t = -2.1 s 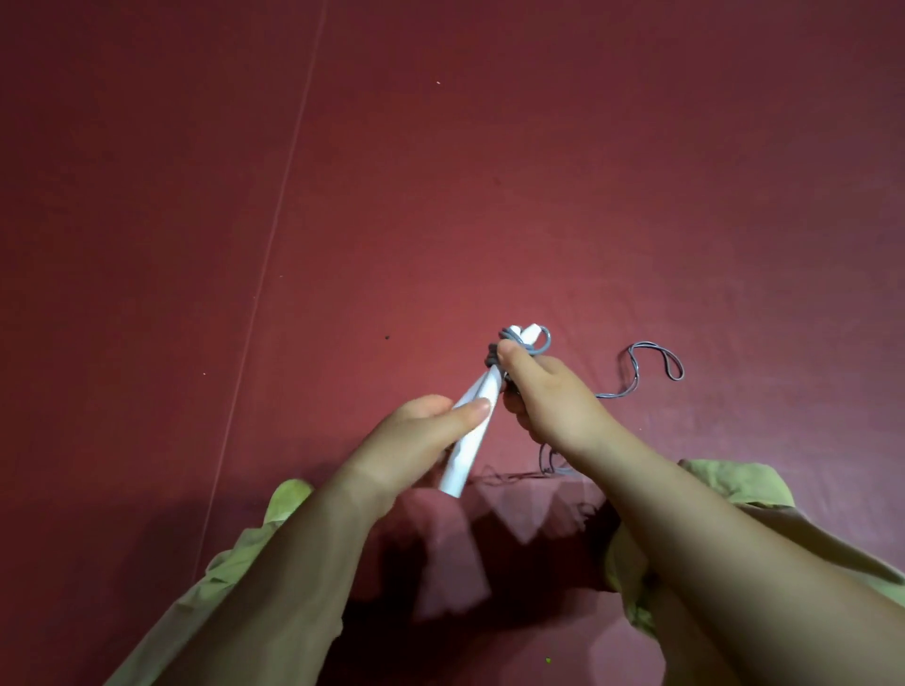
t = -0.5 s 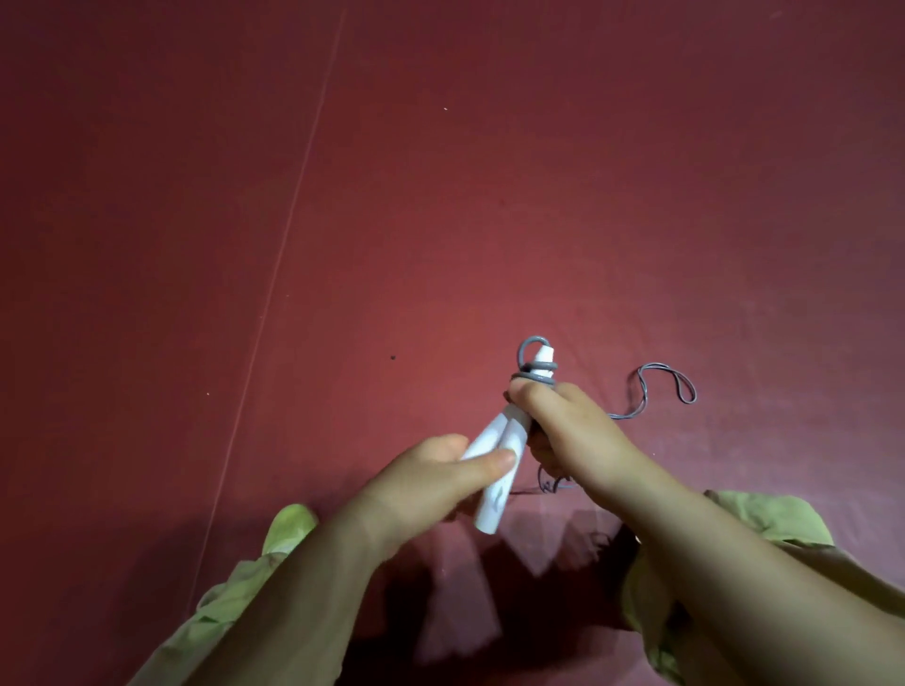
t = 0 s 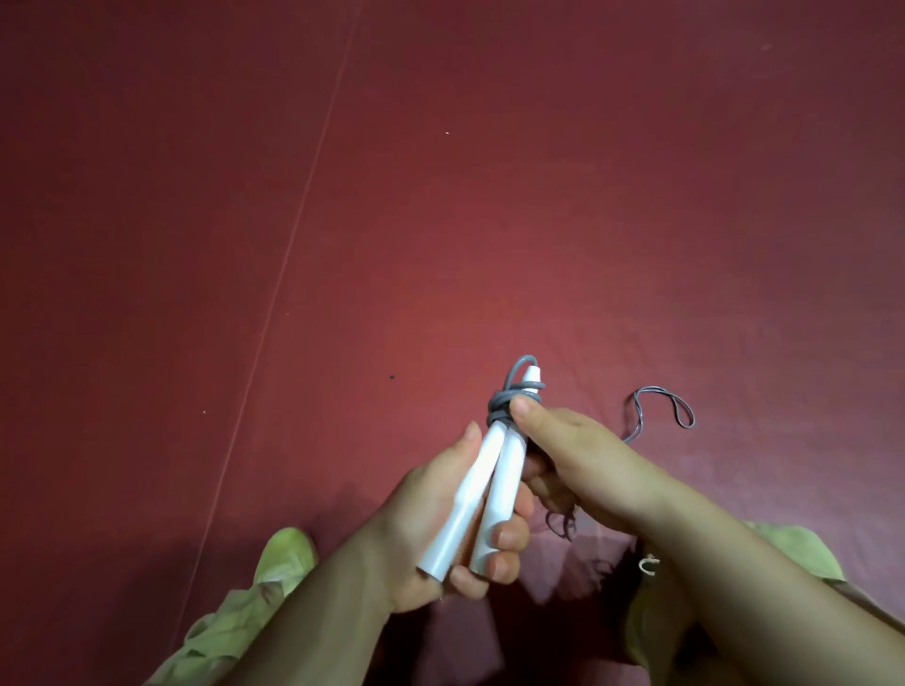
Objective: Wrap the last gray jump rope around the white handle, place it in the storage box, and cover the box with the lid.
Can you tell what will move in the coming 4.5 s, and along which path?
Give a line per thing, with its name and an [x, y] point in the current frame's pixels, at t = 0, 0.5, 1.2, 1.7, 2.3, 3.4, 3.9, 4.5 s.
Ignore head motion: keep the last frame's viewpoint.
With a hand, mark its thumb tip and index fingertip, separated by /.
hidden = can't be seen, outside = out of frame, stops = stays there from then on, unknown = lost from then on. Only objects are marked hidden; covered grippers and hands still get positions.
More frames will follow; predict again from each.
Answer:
gray jump rope with white handles: [503, 446] [505, 433] [500, 433] [497, 434] [508, 433] [496, 424] [489, 409] [494, 429]

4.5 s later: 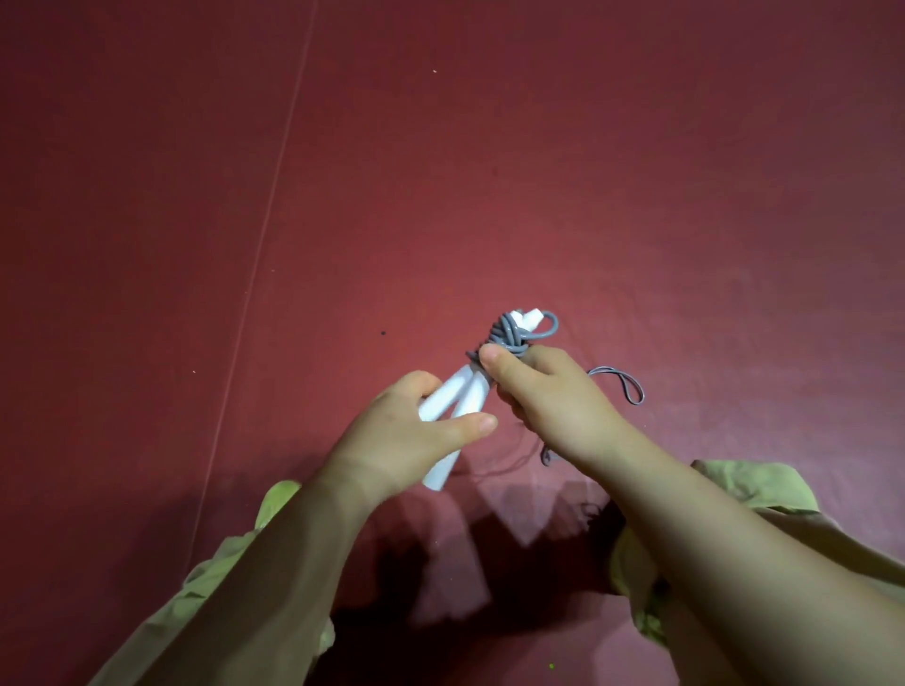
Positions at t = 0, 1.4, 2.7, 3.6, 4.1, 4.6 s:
gray jump rope with white handles: [481, 375] [524, 363] [495, 368] [488, 368] [466, 388] [462, 359]
left hand: [500, 415]/[448, 418] [455, 355]/[537, 435] [471, 375]/[455, 406] [430, 365]/[531, 465] [442, 381]/[467, 465] [440, 370]/[418, 422]
right hand: [472, 341]/[503, 388] [522, 342]/[482, 357] [483, 346]/[490, 396] [473, 346]/[447, 374] [472, 358]/[476, 419] [473, 357]/[481, 415]

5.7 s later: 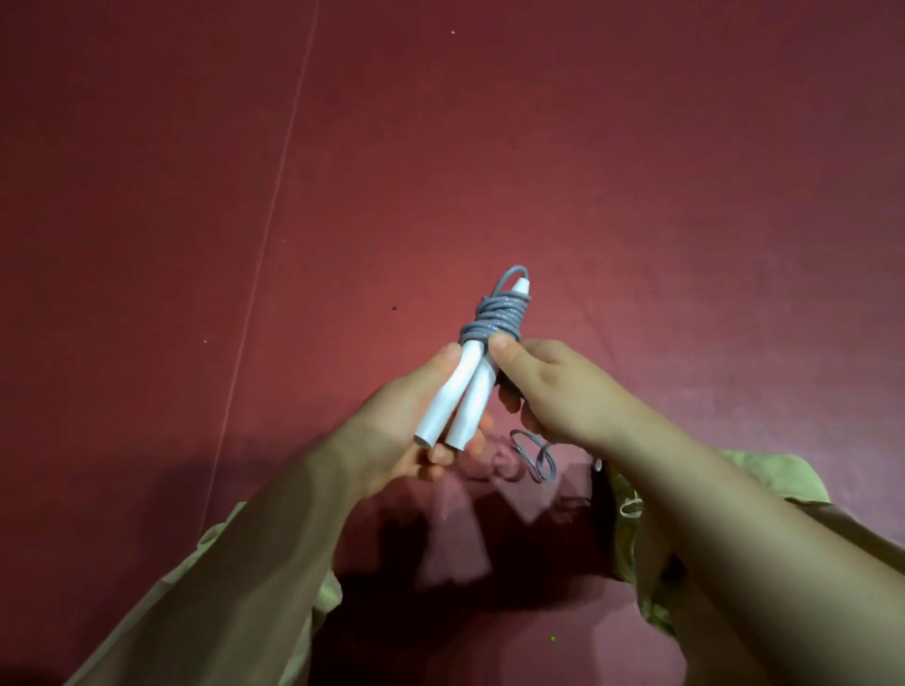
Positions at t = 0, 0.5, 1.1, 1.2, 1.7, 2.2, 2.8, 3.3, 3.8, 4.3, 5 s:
gray jump rope with white handles: [484, 345] [490, 342] [496, 342] [492, 341] [484, 343] [504, 347] [510, 332] [508, 355] [496, 364] [498, 348] [535, 341]
left hand: [466, 340]/[495, 412] [478, 368]/[430, 405] [434, 322]/[539, 417] [437, 320]/[532, 423] [444, 332]/[476, 410] [485, 367]/[455, 384] [428, 313]/[547, 423] [471, 348]/[520, 443] [470, 366]/[494, 410] [496, 376]/[471, 393] [477, 345]/[590, 453]
right hand: [487, 325]/[499, 384] [484, 335]/[498, 399] [500, 340]/[502, 371] [500, 342]/[493, 376] [479, 335]/[500, 382] [473, 338]/[485, 393] [500, 345]/[504, 390] [475, 324]/[484, 393] [484, 333]/[494, 401] [493, 315]/[475, 380] [521, 309]/[512, 337]

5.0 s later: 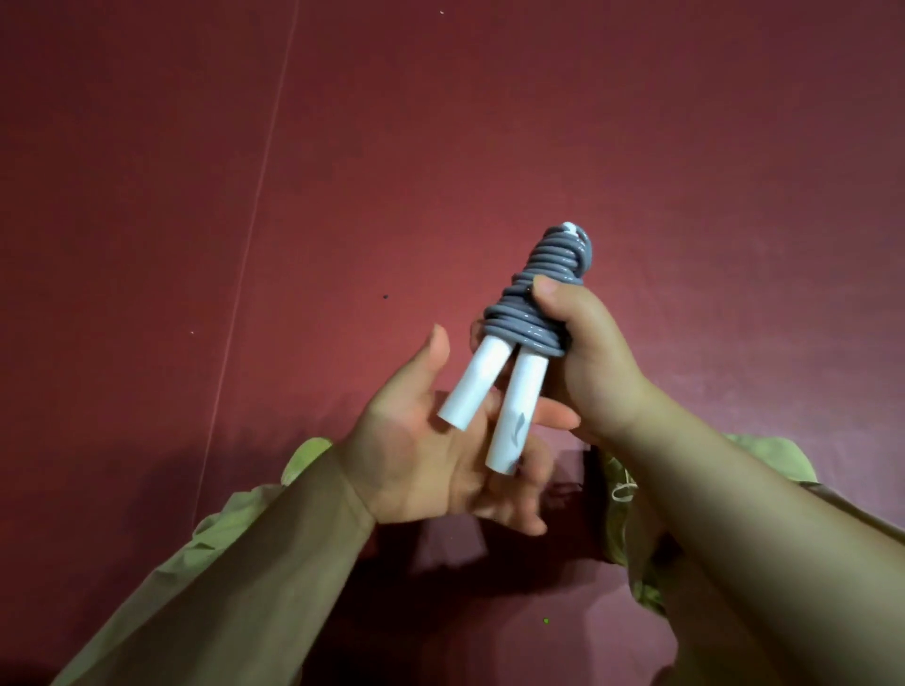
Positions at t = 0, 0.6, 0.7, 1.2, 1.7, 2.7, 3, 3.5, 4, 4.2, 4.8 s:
gray jump rope with white handles: [527, 325] [496, 327] [493, 332] [502, 334] [517, 335] [473, 334] [482, 344] [517, 320] [507, 327] [496, 329] [493, 351]
left hand: [469, 329]/[583, 437] [446, 321]/[502, 421] [450, 326]/[486, 414] [479, 356]/[455, 378] [439, 317]/[571, 434] [458, 319]/[469, 401] [448, 345]/[461, 384] [451, 326]/[561, 440] [454, 317]/[524, 419] [446, 314]/[503, 419] [475, 369]/[447, 422]
right hand: [513, 293]/[505, 321] [484, 282]/[483, 364] [483, 289]/[495, 373] [472, 306]/[494, 365] [493, 348]/[476, 405] [476, 316]/[498, 403] [465, 315]/[477, 398] [517, 316]/[495, 357] [501, 291]/[477, 364] [477, 293]/[484, 378] [461, 336]/[474, 402]

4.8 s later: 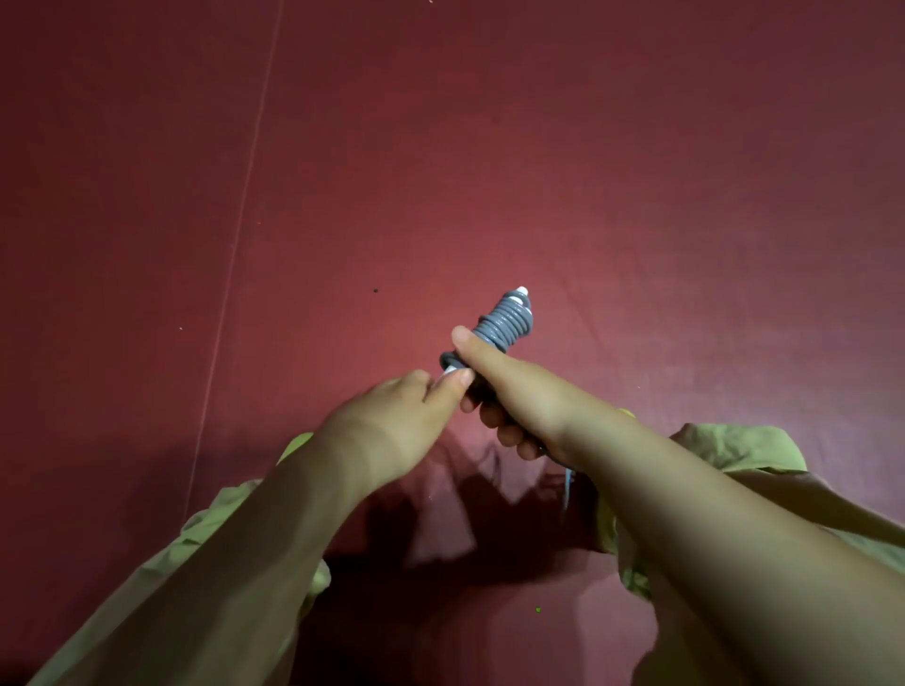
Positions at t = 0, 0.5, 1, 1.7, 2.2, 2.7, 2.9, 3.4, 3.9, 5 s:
gray jump rope with white handles: [481, 342] [501, 305] [499, 312] [470, 325] [489, 340] [494, 325] [488, 322] [481, 340] [494, 340] [497, 340]
left hand: [463, 361]/[435, 413] [429, 303]/[555, 407] [444, 317]/[511, 392] [427, 313]/[475, 395] [463, 353]/[459, 363] [443, 311]/[549, 411] [448, 315]/[507, 395] [444, 319]/[478, 409] [491, 357]/[457, 400] [443, 313]/[516, 421]
right hand: [448, 328]/[462, 394] [503, 295]/[455, 350] [497, 309]/[495, 379] [473, 321]/[490, 404] [470, 317]/[473, 388] [507, 326]/[472, 369] [484, 308]/[478, 366] [476, 318]/[494, 396] [479, 312]/[479, 379] [487, 313]/[493, 393]

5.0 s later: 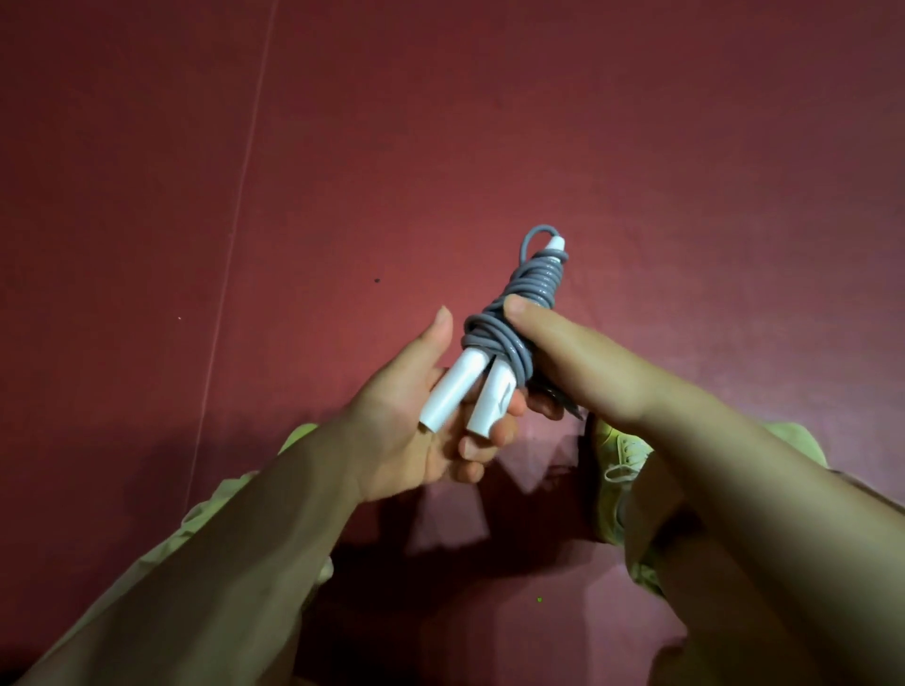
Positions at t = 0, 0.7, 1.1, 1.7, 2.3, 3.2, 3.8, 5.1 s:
gray jump rope with white handles: [505, 330] [504, 350] [503, 331] [506, 343] [495, 359] [492, 352] [461, 357] [450, 342]
left hand: [449, 301]/[524, 413] [466, 343]/[487, 401] [508, 366]/[485, 364] [488, 352]/[505, 426] [507, 401]/[494, 400] [502, 367]/[475, 402] [474, 377]/[480, 357] [432, 301]/[482, 337]
right hand: [494, 301]/[499, 384] [479, 314]/[506, 392] [491, 304]/[487, 344] [486, 310]/[484, 371] [483, 318]/[505, 391] [494, 318]/[497, 373] [485, 384]/[473, 372] [553, 279]/[548, 274]

